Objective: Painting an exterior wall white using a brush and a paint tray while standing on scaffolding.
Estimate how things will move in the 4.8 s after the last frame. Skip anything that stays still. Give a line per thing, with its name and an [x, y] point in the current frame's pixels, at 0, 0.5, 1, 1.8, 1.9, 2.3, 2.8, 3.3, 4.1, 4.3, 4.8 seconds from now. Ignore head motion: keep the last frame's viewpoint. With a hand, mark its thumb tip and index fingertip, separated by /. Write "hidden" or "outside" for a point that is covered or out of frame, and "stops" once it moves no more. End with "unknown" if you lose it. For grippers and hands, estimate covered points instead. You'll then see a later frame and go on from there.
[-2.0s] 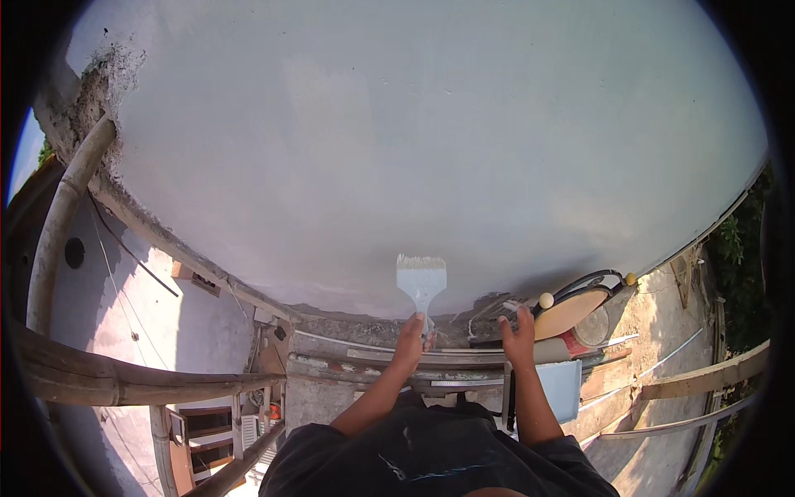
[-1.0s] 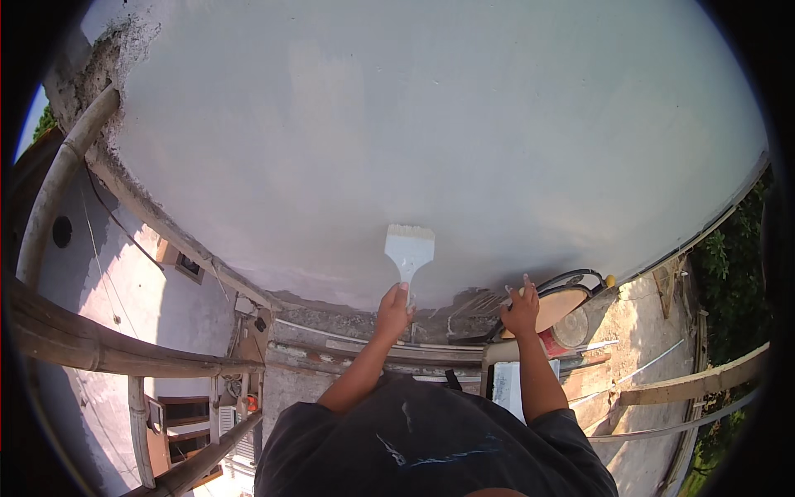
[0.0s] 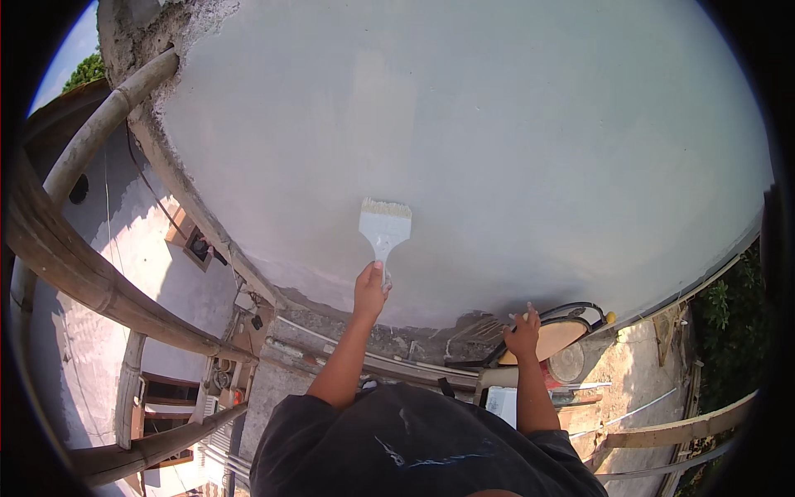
wide white paintbrush: [384, 229] [386, 284] [369, 240] [353, 221] [350, 217] [362, 270] [361, 241] [351, 256] [339, 272] [333, 238] [337, 253]
left hand: [377, 263]/[388, 276] [381, 298]/[384, 311] [363, 268]/[371, 278] [344, 258]/[359, 268] [343, 253]/[356, 264] [354, 290]/[361, 302] [353, 272]/[361, 281] [345, 279]/[354, 291] [334, 288]/[337, 303] [325, 264]/[332, 280] [328, 275]/[335, 288]

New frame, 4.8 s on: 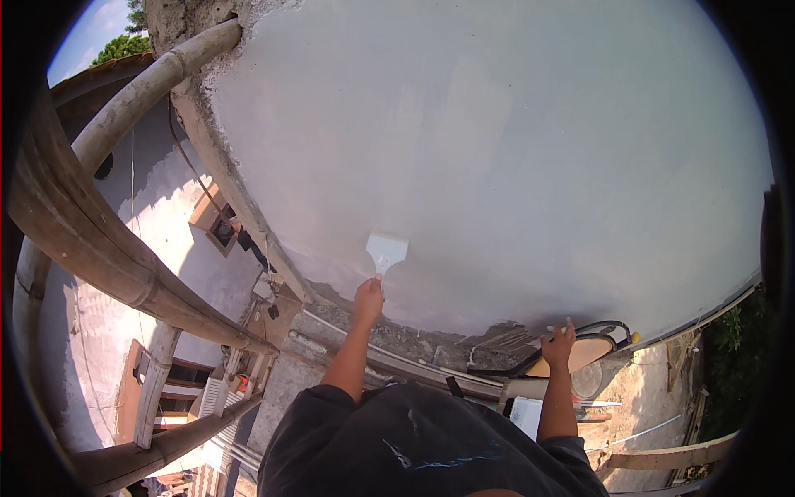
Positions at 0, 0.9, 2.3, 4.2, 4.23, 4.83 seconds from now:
wide white paintbrush: [385, 253] [384, 268] [376, 238] [392, 269] [398, 273] [392, 212]
left hand: [374, 276]/[379, 289] [376, 288]/[380, 301] [367, 262]/[374, 273] [380, 286]/[388, 299] [381, 292]/[388, 305] [385, 237]/[394, 245]

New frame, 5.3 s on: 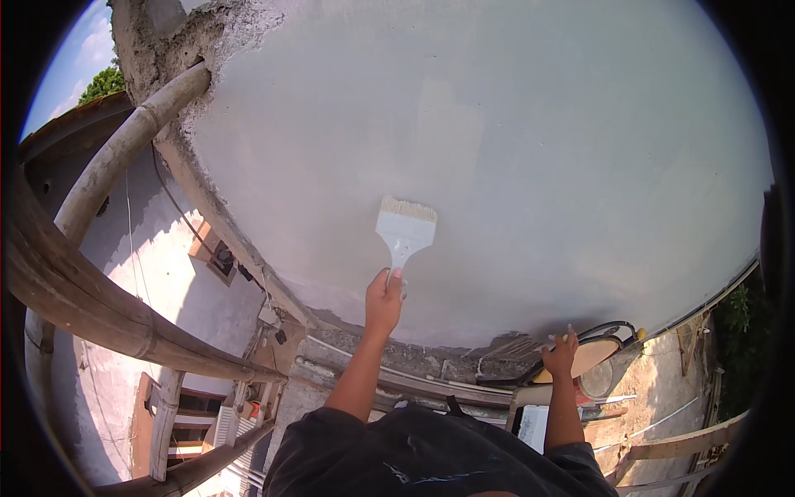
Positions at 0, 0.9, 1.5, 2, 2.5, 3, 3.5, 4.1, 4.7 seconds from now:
wide white paintbrush: [405, 231] [410, 232] [413, 244] [405, 208] [410, 278] [428, 208] [421, 293] [455, 241] [455, 285]
left hand: [394, 270]/[403, 287] [405, 266]/[409, 283] [406, 275]/[411, 293] [394, 248]/[406, 267] [401, 304]/[402, 316] [419, 246]/[425, 261] [414, 322]/[411, 335] [446, 274]/[445, 288] [448, 303]/[452, 322]

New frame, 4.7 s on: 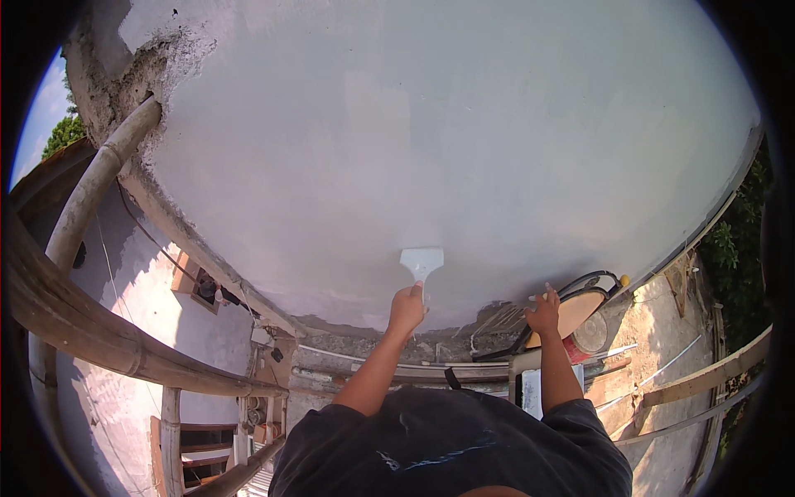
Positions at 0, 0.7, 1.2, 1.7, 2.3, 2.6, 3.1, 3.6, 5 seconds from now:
wide white paintbrush: [421, 263] [427, 108] [417, 264] [411, 241] [343, 189] [355, 269] [300, 209] [329, 292] [355, 335]
left hand: [418, 282]/[426, 300] [423, 155]/[428, 188] [414, 289]/[415, 304] [402, 271]/[410, 288] [343, 224]/[354, 243] [354, 292]/[363, 306] [302, 240]/[315, 254] [326, 307]/[334, 322] [346, 354]/[357, 366]

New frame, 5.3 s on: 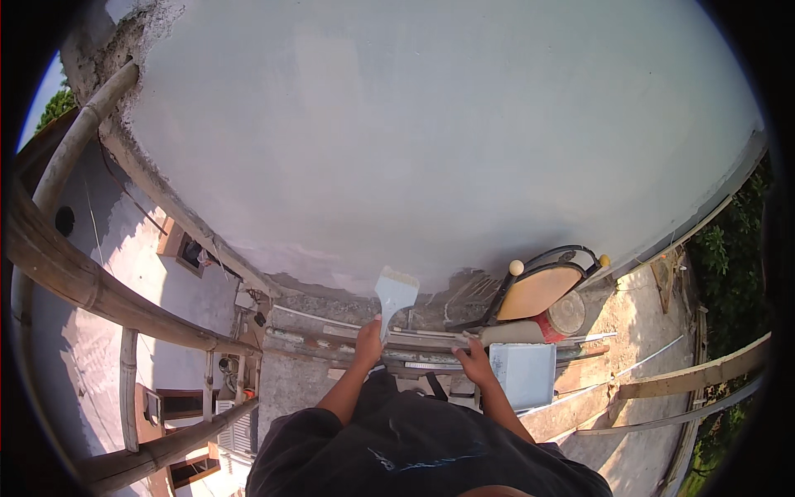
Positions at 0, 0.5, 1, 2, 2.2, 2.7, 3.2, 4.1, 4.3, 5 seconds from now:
wide white paintbrush: [394, 296] [460, 358] [507, 371] [516, 356] [544, 341] [498, 269] [424, 270] [288, 241] [268, 222] [287, 232]
left hand: [377, 317]/[384, 333] [447, 389]/[447, 386] [389, 389]/[389, 387] [398, 382]/[399, 382] [421, 375]/[419, 375] [479, 345]/[475, 341] [449, 308]/[453, 303] [288, 271]/[292, 271] [285, 246]/[286, 248] [287, 254]/[293, 259]
right hand: [456, 348]/[461, 337] [448, 385]/[444, 381] [514, 378]/[517, 380] [526, 363]/[529, 364] [547, 362]/[548, 360] [506, 309]/[501, 308] [450, 314]/[450, 298] [507, 268]/[516, 258] stops

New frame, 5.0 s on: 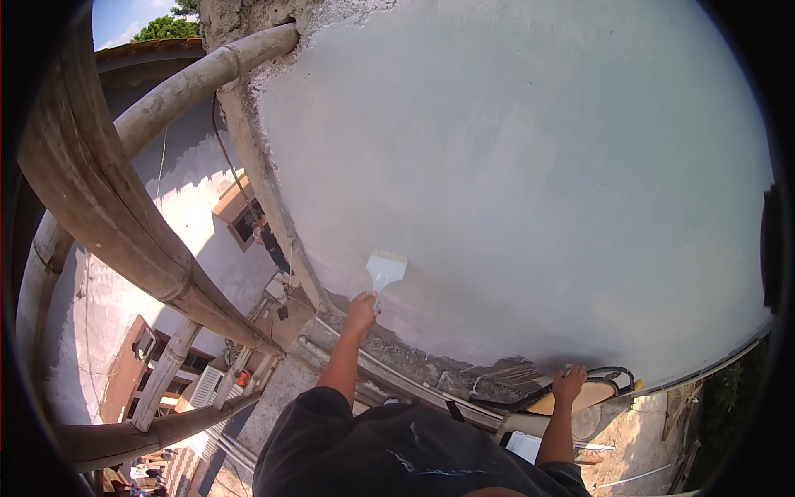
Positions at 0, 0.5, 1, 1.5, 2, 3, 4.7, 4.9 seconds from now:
wide white paintbrush: [384, 272] [387, 227] [385, 259] [397, 199] [391, 281] [386, 276] [419, 213] [410, 253]
left hand: [376, 294]/[380, 300] [372, 256]/[376, 269] [374, 279]/[379, 287] [379, 233]/[388, 245] [383, 296]/[389, 302] [376, 293]/[378, 307] [409, 241]/[415, 256] [399, 274]/[405, 285]

